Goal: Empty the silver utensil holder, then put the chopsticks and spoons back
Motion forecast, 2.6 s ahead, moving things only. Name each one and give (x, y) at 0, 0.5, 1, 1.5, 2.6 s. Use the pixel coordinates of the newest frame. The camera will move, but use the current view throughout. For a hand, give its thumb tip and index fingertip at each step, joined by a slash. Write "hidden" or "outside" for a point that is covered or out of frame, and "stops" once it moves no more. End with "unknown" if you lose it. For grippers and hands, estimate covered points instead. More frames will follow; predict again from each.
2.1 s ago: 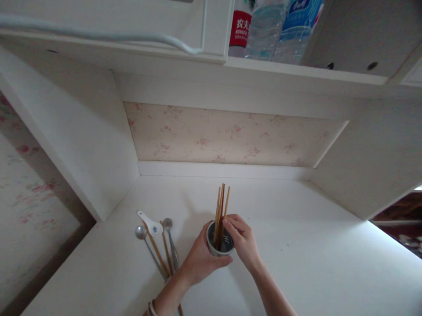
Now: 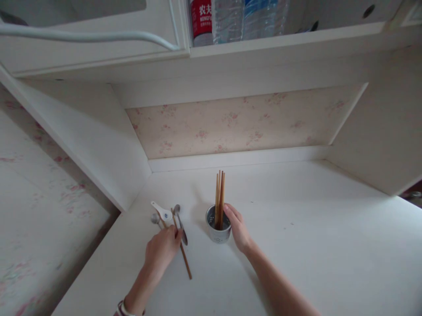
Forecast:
wooden chopstick: (181, 242) (187, 236) (183, 195) (212, 193) (212, 197)
left hand: (179, 230)/(175, 239) (185, 221)/(183, 231) (181, 185)/(176, 199) (211, 189)/(210, 196) (211, 212)/(214, 202)
right hand: (225, 206)/(218, 212) (225, 205)/(219, 213) (226, 205)/(218, 213) (225, 205)/(216, 209) (225, 206)/(218, 203)

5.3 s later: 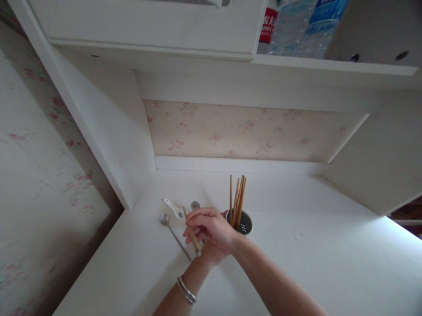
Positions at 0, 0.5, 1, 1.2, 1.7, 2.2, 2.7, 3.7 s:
wooden chopstick: (191, 231) (250, 200) (256, 199) (244, 203) (245, 202) hidden hidden hidden
short metal spoon: (196, 207) (196, 207) (196, 207) (196, 207) (196, 207) (196, 207) (202, 220) (229, 207)
right hand: (188, 222)/(187, 224) (252, 202)/(251, 186) (257, 197)/(253, 199) (246, 205)/(242, 208) (244, 213)/(238, 208) (247, 213)/(239, 209) stops

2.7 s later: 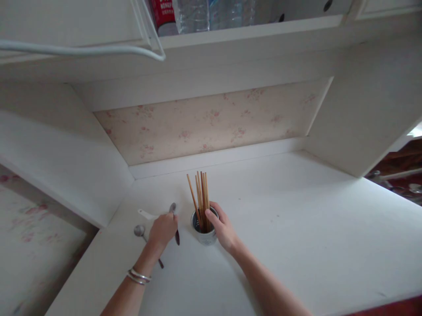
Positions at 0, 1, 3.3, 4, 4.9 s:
silver utensil holder: (205, 226) (205, 227) (197, 229) (200, 224) (203, 228)
short metal spoon: (175, 223) (188, 208) hidden (192, 213) (192, 213)
long metal spoon: (146, 241) (146, 241) (192, 193) (212, 208) (212, 205)
left hand: (176, 216)/(174, 223) (193, 205)/(190, 207) (202, 230)/(201, 210) (206, 231)/(203, 210) (152, 217)/(159, 216)
right hand: (207, 210)/(202, 206) (207, 210)/(202, 206) (188, 193)/(194, 188) (207, 206)/(210, 204) (207, 209)/(203, 203)

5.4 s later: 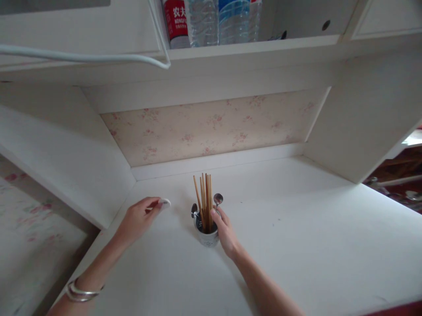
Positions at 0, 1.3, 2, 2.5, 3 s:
silver utensil holder: (208, 229) (206, 226) (238, 196) (259, 183) (258, 183)
short metal spoon: (195, 215) (192, 214) (229, 185) (251, 172) (251, 171)
long metal spoon: (216, 207) (216, 207) (252, 184) (271, 170) (270, 169)
white ceramic spoon: (162, 203) (208, 225) (242, 195) (263, 179) (263, 179)
left hand: (162, 204)/(163, 202) (194, 219)/(195, 216) (192, 222)/(194, 224) (194, 222)/(196, 225) (195, 224)/(197, 228)
right hand: (212, 209)/(206, 206) (198, 241)/(202, 208) (228, 203)/(239, 189) (250, 185)/(260, 176) (251, 188)/(259, 179)

